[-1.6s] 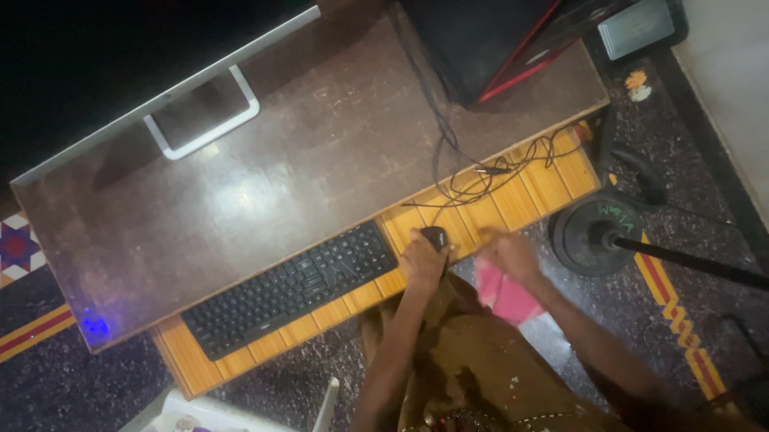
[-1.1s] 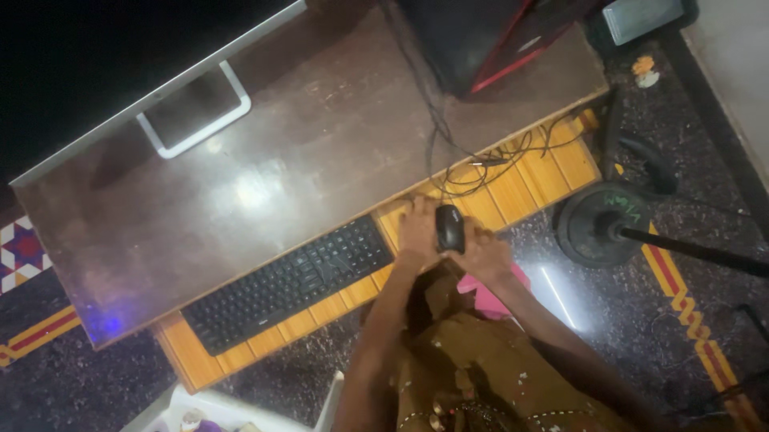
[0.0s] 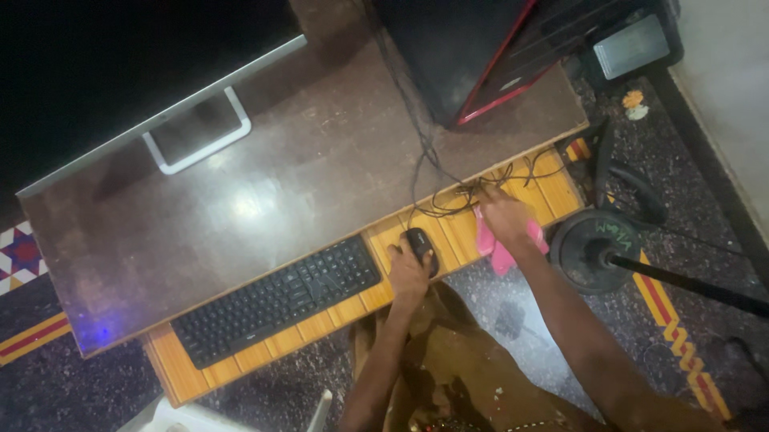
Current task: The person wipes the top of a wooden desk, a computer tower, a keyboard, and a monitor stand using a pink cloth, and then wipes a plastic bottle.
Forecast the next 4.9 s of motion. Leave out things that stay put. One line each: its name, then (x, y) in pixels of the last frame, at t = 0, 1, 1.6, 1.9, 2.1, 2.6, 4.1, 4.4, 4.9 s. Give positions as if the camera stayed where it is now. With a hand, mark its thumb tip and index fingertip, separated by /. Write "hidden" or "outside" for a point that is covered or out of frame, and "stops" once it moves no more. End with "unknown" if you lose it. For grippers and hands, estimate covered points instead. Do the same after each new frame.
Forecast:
pink cloth: (505, 244) (717, 221) (645, 321) (645, 363) (592, 330) (524, 294) (518, 214) (552, 193) (564, 215)
black cable with audio plug: (466, 192) (493, 183) (502, 199) (506, 202) (514, 195) (500, 211) (429, 207) (434, 209) (449, 210)
left hand: (430, 252)/(400, 231) (420, 241)/(392, 224) (488, 239)/(483, 222) (515, 206)/(532, 214) (522, 208)/(530, 201) (508, 241)/(510, 233) (429, 237)/(423, 228) (437, 240)/(432, 230) (454, 247)/(452, 239)
right hand: (485, 202)/(481, 189) (739, 220)/(755, 209) (674, 240)/(680, 227) (630, 249)/(631, 237) (599, 257)/(596, 244) (533, 236)/(534, 230) (468, 213)/(464, 193) (504, 171)/(513, 146) (525, 178)/(538, 158)

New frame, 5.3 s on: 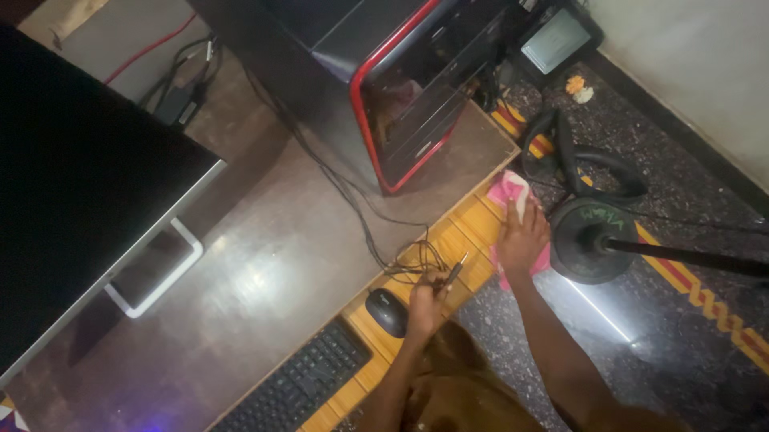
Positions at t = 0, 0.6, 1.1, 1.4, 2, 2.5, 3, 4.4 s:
pink cloth: (514, 210) (512, 223) (518, 216) (503, 250) (502, 271) (481, 313) (447, 275) (391, 341)
black computer mouse: (387, 312) (387, 312) (387, 312) (387, 312) (387, 312) (387, 312) (389, 311) (402, 304)
left hand: (448, 285)/(444, 276) (446, 269)/(440, 263) (455, 294)/(434, 275) (434, 316)/(416, 298) (433, 278)/(420, 246) (445, 302)/(444, 277) (418, 336)/(417, 305) (374, 410)/(353, 374)
right hand: (505, 222)/(511, 198) (503, 244)/(508, 219) (515, 235)/(515, 213) (514, 269)/(503, 251) (512, 293)/(500, 275) (488, 330)/(486, 308) (460, 284)/(445, 272) (409, 345)/(387, 329)

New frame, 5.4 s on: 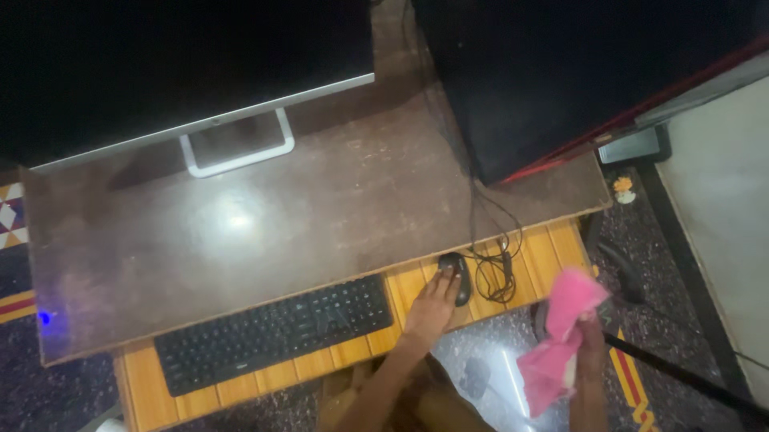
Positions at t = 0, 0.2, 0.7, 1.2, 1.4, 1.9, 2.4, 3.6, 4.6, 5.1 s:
pink cloth: (560, 336) (513, 318) (486, 294) (501, 290) (519, 305) (418, 315) (402, 318) (386, 329) (240, 341) (170, 357)
black computer mouse: (455, 277) (459, 275) (429, 290) (441, 293) (440, 287) (448, 283) stops
black keyboard: (274, 335) (274, 335) (274, 335) (274, 335) (274, 335) (292, 331) (291, 329) (242, 393) (281, 362) (279, 362)
left hand: (447, 306)/(456, 275) (465, 304)/(470, 272) (444, 324)/(448, 285) (454, 324)/(456, 284) (451, 325)/(447, 286) (340, 350)/(320, 335) (179, 371)/(155, 373) outside (156, 411)/(178, 396) (161, 414)/(181, 400)
right hand: (572, 311)/(560, 301) (522, 329)/(525, 306) (504, 306)/(491, 282) (518, 291)/(505, 272) (526, 300)/(528, 279) (418, 308)/(412, 284) (400, 323)/(392, 293) (368, 307)/(370, 281) (223, 339)/(200, 328) (142, 379)/(112, 378)

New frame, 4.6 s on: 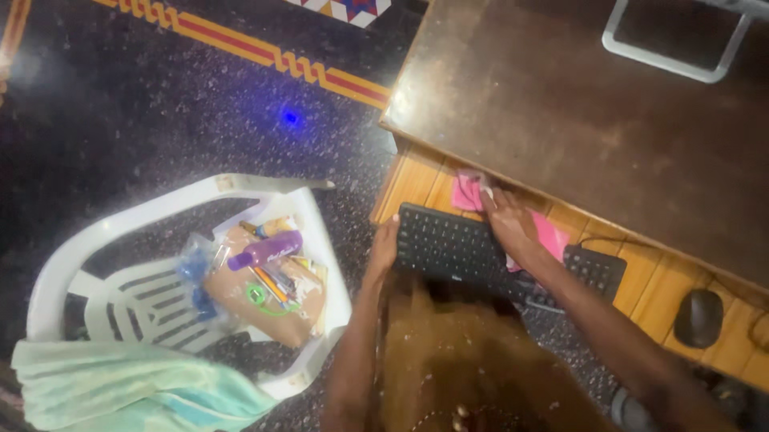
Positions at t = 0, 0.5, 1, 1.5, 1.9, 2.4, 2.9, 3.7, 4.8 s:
pink cloth: (511, 222) (447, 188) (470, 251) (558, 306) (702, 207) (574, 182) (687, 183) (573, 63) (517, 125)
black keyboard: (507, 262) (511, 262) (519, 256) (534, 246) (533, 243) (531, 249) stops
left hand: (394, 217)/(404, 217) (397, 221)/(404, 221) (410, 207)/(416, 205) (447, 190)/(441, 178) (448, 196)/(436, 180) (442, 193)/(434, 175) (462, 137)/(439, 104) (462, 144)/(427, 106) (460, 143)/(423, 107)
right hand: (495, 209)/(485, 184) (413, 187)/(396, 168) (495, 272)/(470, 235) (579, 336)/(579, 303) (698, 221)/(744, 201) (554, 204)/(551, 174) (660, 190)/(696, 164) (544, 72)/(558, 30) (496, 143)/(491, 105)

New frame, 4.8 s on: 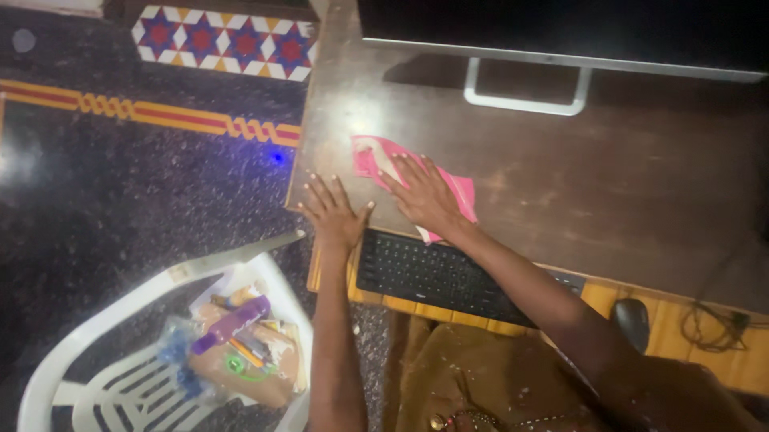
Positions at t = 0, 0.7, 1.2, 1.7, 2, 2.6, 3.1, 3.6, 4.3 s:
pink cloth: (411, 182) (563, 150) (539, 120) (550, 113) (533, 111) (456, 120) (420, 85) (363, 84) (391, 200)
left hand: (372, 202)/(331, 176) (376, 200)/(334, 178) (389, 184)/(347, 173) (391, 182)/(349, 168) (391, 182)/(350, 167) (391, 179)/(348, 164) (333, 170)/(308, 151) (324, 166)/(301, 147) (314, 172)/(283, 154)
right hand: (397, 201)/(383, 170) (558, 142)/(561, 113) (486, 89)/(498, 97) (511, 60)/(522, 50) (483, 87)/(493, 78) (409, 127)/(406, 93) (367, 83)/(369, 47) (324, 93)/(311, 65) (348, 214)/(332, 192)

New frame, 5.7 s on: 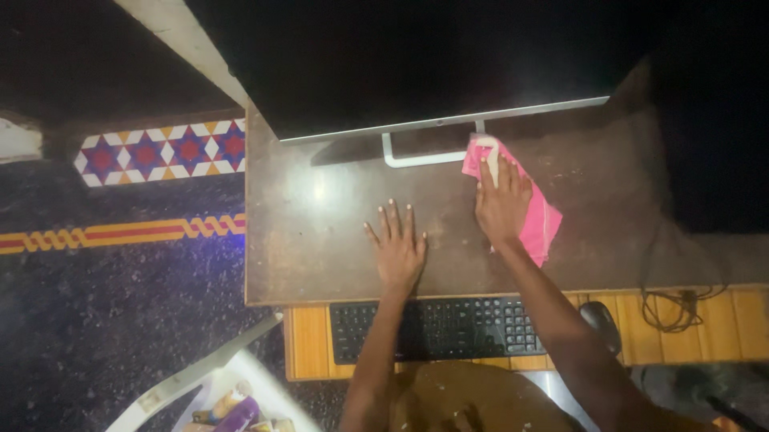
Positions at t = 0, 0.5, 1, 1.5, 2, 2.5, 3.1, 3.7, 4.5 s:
pink cloth: (519, 202) (565, 154) (603, 128) (630, 197) (538, 267) (450, 278) (385, 281) (316, 280) (278, 314)
left hand: (423, 236)/(407, 206) (426, 233)/(409, 205) (424, 233)/(408, 203) (417, 241)/(400, 211) (399, 285)/(383, 256) (297, 417)/(269, 407) outside outside outside
right hand: (480, 187)/(486, 160) (515, 120)/(524, 107) (556, 82)/(583, 64) (600, 170)/(632, 150) (502, 258)/(513, 233) (422, 276)/(419, 250) (365, 290)/(354, 265) (300, 298)/(282, 273) (258, 325)/(241, 317)

